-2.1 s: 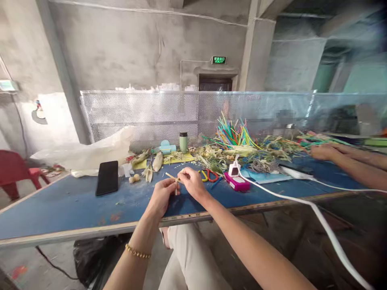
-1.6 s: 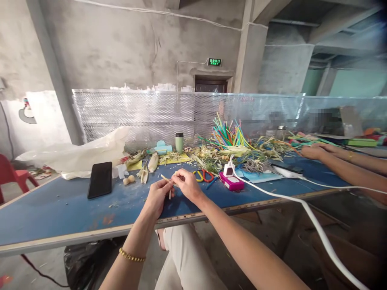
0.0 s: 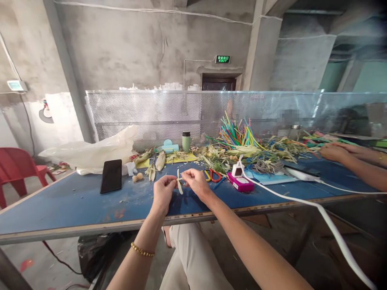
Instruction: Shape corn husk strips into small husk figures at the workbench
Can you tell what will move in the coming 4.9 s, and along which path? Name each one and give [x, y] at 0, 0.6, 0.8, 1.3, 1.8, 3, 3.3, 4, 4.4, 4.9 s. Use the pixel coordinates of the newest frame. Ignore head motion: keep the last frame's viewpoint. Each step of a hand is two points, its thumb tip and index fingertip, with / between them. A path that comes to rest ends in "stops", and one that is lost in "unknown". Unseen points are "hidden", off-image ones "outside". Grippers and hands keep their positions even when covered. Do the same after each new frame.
left hand: [179, 181]/[178, 179] [181, 182]/[177, 177] [179, 176]/[173, 174] [182, 178]/[183, 178] [184, 177]/[184, 177] [187, 182]/[187, 185] [187, 184]/[187, 188] [182, 179]/[183, 182] [184, 179]/[183, 183] [187, 181]/[185, 187]
right hand: [181, 174]/[182, 177] [179, 181]/[180, 185] [182, 173]/[183, 178] [179, 176]/[182, 182] [180, 174]/[183, 179] [181, 176]/[182, 179] [181, 178]/[181, 181] [185, 167]/[183, 176] [180, 176]/[182, 180] [183, 177]/[185, 181]

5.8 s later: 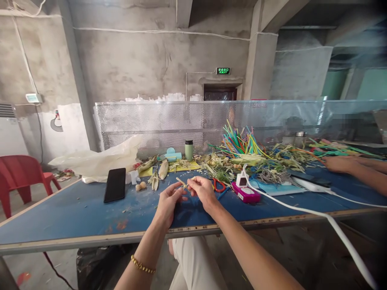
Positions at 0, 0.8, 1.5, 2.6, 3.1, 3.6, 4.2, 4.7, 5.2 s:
pale corn husk strip piece: [184, 185] [184, 191] [182, 190] [184, 194] [183, 197] [185, 197] [181, 190] stops
left hand: [185, 188]/[183, 182] [186, 192]/[191, 192] [184, 187]/[184, 188] [189, 192]/[187, 195] [190, 192]/[186, 195] [190, 193]/[186, 196] [184, 188]/[183, 186] [186, 191]/[183, 188] [186, 192]/[183, 190]
right hand: [188, 179]/[190, 186] [185, 184]/[189, 189] [184, 186]/[185, 191] [183, 185]/[185, 190] [183, 187]/[187, 192] [185, 186]/[188, 191] [192, 185]/[188, 187] [185, 193]/[187, 196] [184, 194]/[188, 201]

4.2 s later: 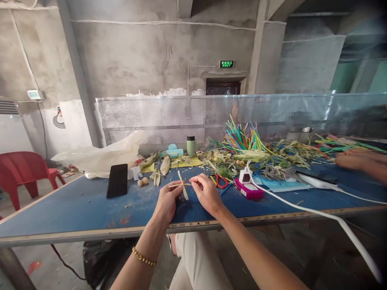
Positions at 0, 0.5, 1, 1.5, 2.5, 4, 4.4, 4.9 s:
left hand: [186, 185]/[185, 182] [188, 187]/[185, 184] [188, 188]/[185, 186] [186, 187]/[183, 185] [190, 186]/[188, 189] [190, 185]/[189, 196] [189, 185]/[188, 198] [188, 183]/[191, 190]
right hand: [194, 181]/[190, 184] [187, 189]/[189, 193] [186, 190]/[190, 197] [183, 192]/[189, 199] [187, 186]/[189, 191] [188, 189]/[189, 195] [187, 190]/[189, 195] [190, 187]/[191, 193]

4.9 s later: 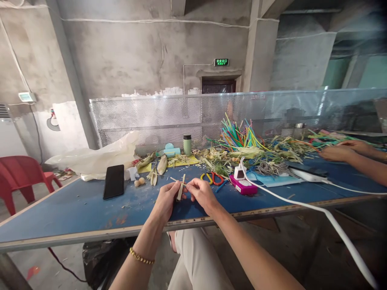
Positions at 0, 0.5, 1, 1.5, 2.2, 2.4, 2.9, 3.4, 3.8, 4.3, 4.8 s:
pale corn husk strip piece: [182, 186] [184, 188] [184, 194] [186, 194] [181, 187] [181, 186] [182, 187] [180, 187] [182, 189] stops
left hand: [184, 181]/[187, 188] [189, 185]/[188, 193] [192, 190]/[188, 194] [193, 191]/[188, 198] [185, 185]/[181, 187] [185, 183]/[182, 188] [186, 186]/[183, 189] [183, 184]/[179, 188] [186, 184]/[186, 191] [191, 188]/[189, 192] [191, 188]/[189, 193]

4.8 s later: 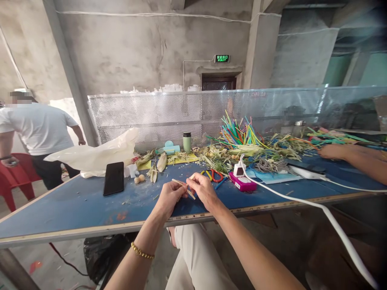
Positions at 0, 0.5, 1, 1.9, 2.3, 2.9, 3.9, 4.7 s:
left hand: [191, 185]/[190, 190] [192, 188]/[190, 189] [189, 184]/[188, 183] [188, 181]/[189, 190] [191, 184]/[192, 193] [192, 184]/[193, 199] [190, 184]/[188, 195] [185, 180]/[191, 188]

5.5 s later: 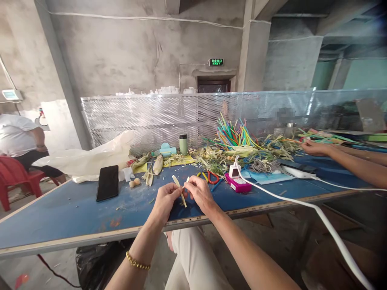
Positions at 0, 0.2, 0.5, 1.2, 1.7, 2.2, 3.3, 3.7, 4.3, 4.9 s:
left hand: [186, 188]/[185, 195] [186, 187]/[186, 194] [187, 190]/[189, 187] [181, 186]/[183, 188] [180, 185]/[181, 190] [183, 186]/[184, 190] [183, 185]/[183, 192] [183, 186]/[183, 186] [181, 186]/[177, 185] [182, 184]/[182, 190]
right hand: [185, 183]/[190, 189] [186, 183]/[190, 188] [188, 180]/[192, 186] [181, 185]/[184, 193] [180, 188]/[182, 195] [182, 181]/[185, 187] [184, 181]/[187, 188] [184, 179]/[187, 187] [180, 183]/[184, 193] [181, 187]/[183, 193]

